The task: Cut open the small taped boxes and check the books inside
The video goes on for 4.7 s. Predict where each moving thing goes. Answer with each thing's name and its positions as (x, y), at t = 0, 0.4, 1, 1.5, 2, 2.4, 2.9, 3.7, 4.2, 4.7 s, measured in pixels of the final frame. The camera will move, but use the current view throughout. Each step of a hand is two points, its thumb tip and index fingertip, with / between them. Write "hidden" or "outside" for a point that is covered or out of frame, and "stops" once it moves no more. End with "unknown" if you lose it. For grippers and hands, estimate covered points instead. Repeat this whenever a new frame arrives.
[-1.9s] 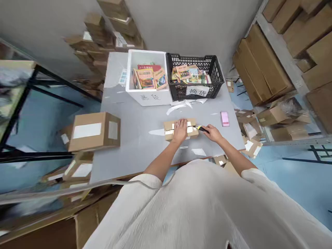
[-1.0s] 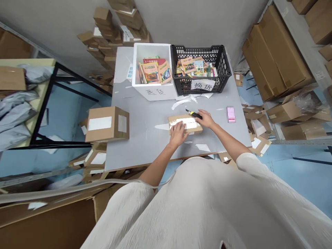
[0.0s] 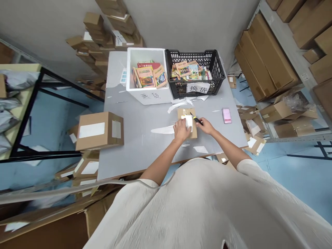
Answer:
small taped cardboard box: (187, 122) (184, 124) (179, 130) (179, 130) (179, 130) (179, 130) (179, 129) (179, 129) (179, 130) (183, 128)
black and yellow utility knife: (197, 120) (197, 115) (201, 125) (200, 123) (202, 126) (205, 126) (202, 128) (211, 120) (205, 124) (201, 122)
left hand: (190, 127)/(186, 118) (189, 138)/(193, 122) (189, 136)/(191, 126) (189, 136)/(192, 126) (189, 136)/(191, 127) (189, 133)/(190, 123) (184, 128)/(186, 120) (184, 127)/(185, 119) (177, 132)/(175, 124) (178, 135)/(169, 125)
right hand: (196, 123)/(197, 122) (196, 119)/(198, 119) (199, 123)/(201, 128) (202, 124)/(202, 124) (204, 127)/(206, 129) (205, 129)/(207, 129) (204, 130)/(200, 126) (212, 124)/(211, 118) (205, 128)/(205, 125) (198, 124)/(199, 122)

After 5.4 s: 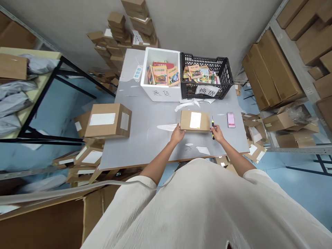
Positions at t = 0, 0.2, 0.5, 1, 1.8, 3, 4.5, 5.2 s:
black and yellow utility knife: (213, 126) (212, 127) (212, 125) (211, 124) (192, 122) (189, 122) (217, 125) (213, 122)
left hand: (185, 130)/(181, 122) (184, 132)/(182, 125) (183, 131)/(180, 124) (183, 130)/(180, 121) (184, 135)/(187, 127) (184, 135)/(188, 127) (198, 132)/(200, 124) (197, 132)/(199, 125)
right hand: (211, 126)/(212, 127) (210, 126)/(211, 127) (210, 125)/(211, 126) (209, 122)/(209, 121) (192, 123)/(191, 123) (189, 123)/(191, 125) (220, 125)/(219, 128) (216, 122)/(213, 122)

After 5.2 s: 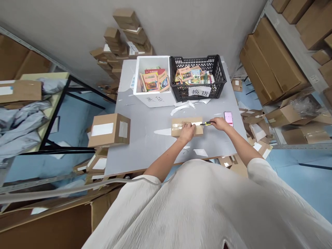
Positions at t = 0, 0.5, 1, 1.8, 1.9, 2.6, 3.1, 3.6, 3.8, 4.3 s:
black and yellow utility knife: (209, 123) (209, 126) (212, 127) (209, 129) (209, 128) (212, 127) (210, 128) (219, 118) (212, 119) (195, 120)
left hand: (193, 135)/(195, 127) (193, 135)/(194, 127) (195, 132)/(195, 121) (192, 126)/(194, 117) (192, 126)/(194, 118) (192, 127)/(194, 119) (192, 127)/(194, 119) (192, 126)/(193, 119) (193, 128)/(193, 121) (187, 135)/(187, 132)
right hand: (211, 123)/(209, 123) (211, 127)/(211, 129) (213, 129)/(215, 131) (211, 132)/(208, 127) (211, 131)/(209, 126) (214, 130)/(212, 125) (212, 130)/(210, 125) (217, 121)/(218, 117) (211, 121)/(212, 118) (196, 123)/(195, 121)

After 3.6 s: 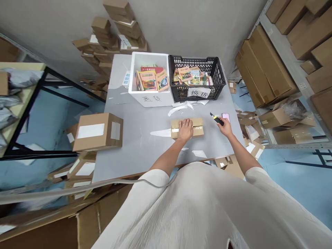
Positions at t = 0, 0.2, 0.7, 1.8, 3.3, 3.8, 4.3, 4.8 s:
small taped cardboard box: (187, 128) (187, 128) (186, 128) (184, 125) (179, 128) stops
black and yellow utility knife: (217, 120) (211, 121) (192, 123) (198, 124) (201, 128) (202, 132) (204, 130) (201, 133)
left hand: (192, 127)/(192, 121) (193, 129)/(192, 122) (186, 137)/(186, 133) (185, 138)/(193, 125) (188, 137)/(192, 129) (188, 137)/(192, 129) (186, 128)/(189, 121) (187, 126)/(189, 119)
right hand: (216, 122)/(217, 119) (210, 123)/(211, 120) (195, 125)/(194, 123) (198, 125)/(200, 125) (206, 127)/(203, 127) (205, 130)/(205, 133) (207, 128)/(207, 130) (203, 133)/(201, 129)

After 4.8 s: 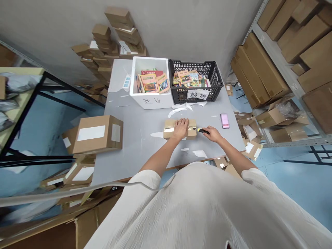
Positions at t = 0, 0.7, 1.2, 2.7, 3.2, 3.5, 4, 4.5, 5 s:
black and yellow utility knife: (202, 131) (210, 123) (211, 128) (210, 131) stops
left hand: (187, 126)/(189, 119) (188, 128)/(187, 121) (187, 134)/(185, 127) (172, 135)/(161, 124) (171, 137)/(169, 127) (168, 135)/(169, 130) (175, 146)/(178, 137) (170, 144)/(165, 135) (175, 143)/(171, 122)
right hand: (203, 133)/(201, 128) (211, 127)/(210, 123) (210, 132)/(211, 131) (196, 126)/(198, 117) (191, 120)/(191, 118) (191, 119)/(191, 118) (188, 128)/(191, 119) (189, 128)/(191, 119) (202, 124)/(204, 115)

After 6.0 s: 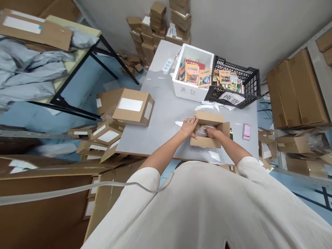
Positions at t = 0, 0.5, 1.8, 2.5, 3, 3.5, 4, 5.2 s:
small taped cardboard box: (207, 130) (208, 130) (206, 130) (205, 130) (205, 129) (206, 129) (203, 129) (181, 102)
translucent white plastic wrap: (203, 131) (201, 129) (230, 109) (228, 132) (232, 135) (232, 131) stops
left hand: (198, 140)/(199, 118) (198, 141)/(198, 119) (194, 138)/(197, 118) (193, 138)/(196, 117) (194, 138)/(196, 118) (195, 138)/(194, 132) (193, 139)/(194, 137) (173, 117)/(177, 114)
right hand: (206, 137)/(204, 134) (201, 134)/(200, 132) (235, 112)/(236, 112) (230, 133)/(231, 134) (229, 137)/(226, 141) (218, 138)/(216, 133) (216, 139)/(215, 134) (195, 118)/(196, 112)

